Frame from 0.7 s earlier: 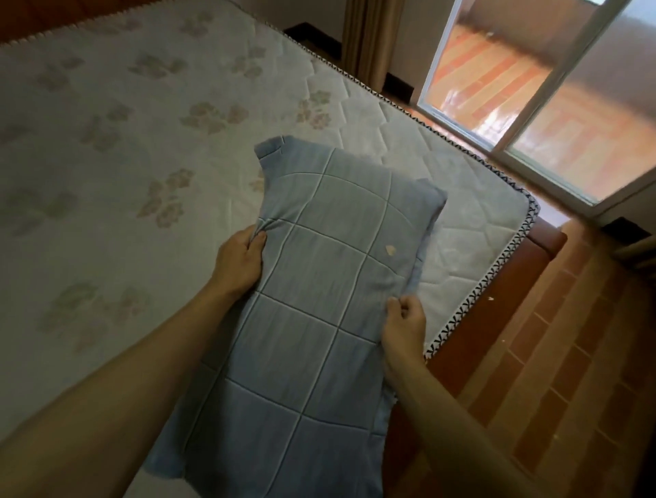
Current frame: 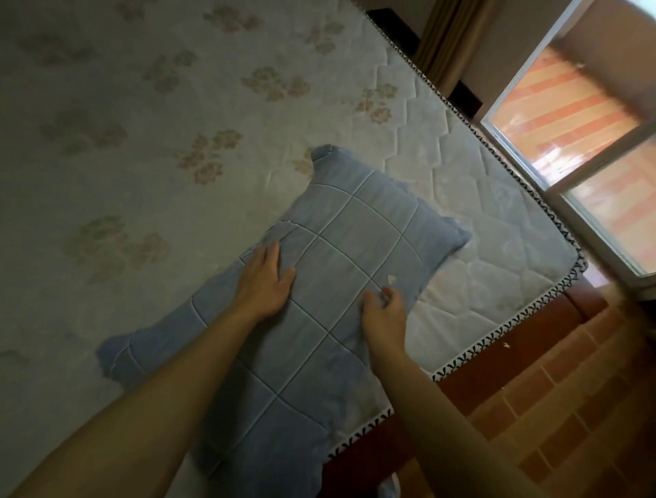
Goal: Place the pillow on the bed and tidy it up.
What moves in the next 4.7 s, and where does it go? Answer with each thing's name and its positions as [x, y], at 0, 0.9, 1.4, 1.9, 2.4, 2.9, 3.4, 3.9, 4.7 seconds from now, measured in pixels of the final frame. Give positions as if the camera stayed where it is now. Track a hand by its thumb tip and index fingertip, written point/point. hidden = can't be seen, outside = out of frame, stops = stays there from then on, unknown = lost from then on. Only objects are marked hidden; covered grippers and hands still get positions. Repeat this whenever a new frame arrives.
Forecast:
blue checked pillow: [292, 323] [299, 307] [299, 307] [299, 307] [303, 308] [313, 307] [328, 327] [343, 326] [327, 330]
left hand: [293, 266]/[275, 240] [328, 279]/[293, 253] [355, 255]/[324, 236] [429, 214]/[397, 205] [425, 264]/[404, 234] [422, 268]/[423, 267] [435, 316]/[441, 306] [353, 391]/[349, 364] [174, 475]/[149, 447]
right hand: [368, 287]/[382, 285] [440, 242]/[437, 226] [458, 217]/[454, 201] [473, 186]/[467, 175] [424, 237]/[424, 221] [447, 251]/[445, 254] [477, 308]/[477, 301] [434, 328]/[430, 300] [229, 459]/[235, 408]

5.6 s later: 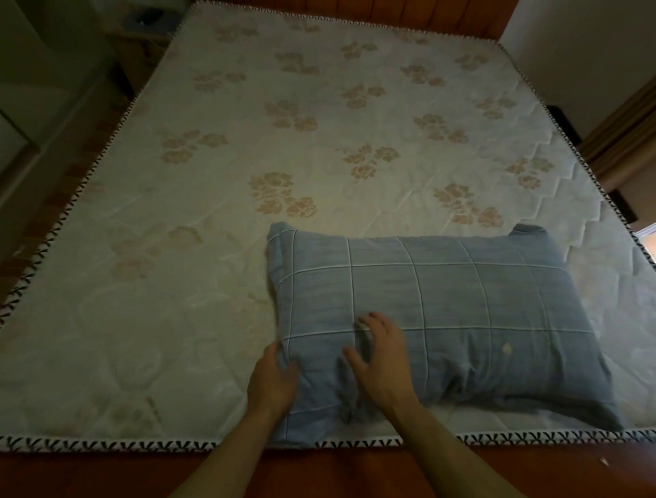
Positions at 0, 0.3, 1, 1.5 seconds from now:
blue checked pillow: [430, 327] [426, 323] [445, 308] [439, 307]
left hand: [295, 356]/[284, 341] [351, 316]/[335, 277] [416, 289]/[399, 254] [412, 283]/[396, 254]
right hand: [343, 346]/[359, 317] [410, 317]/[433, 284] [466, 285]/[481, 254] [455, 281]/[467, 254]

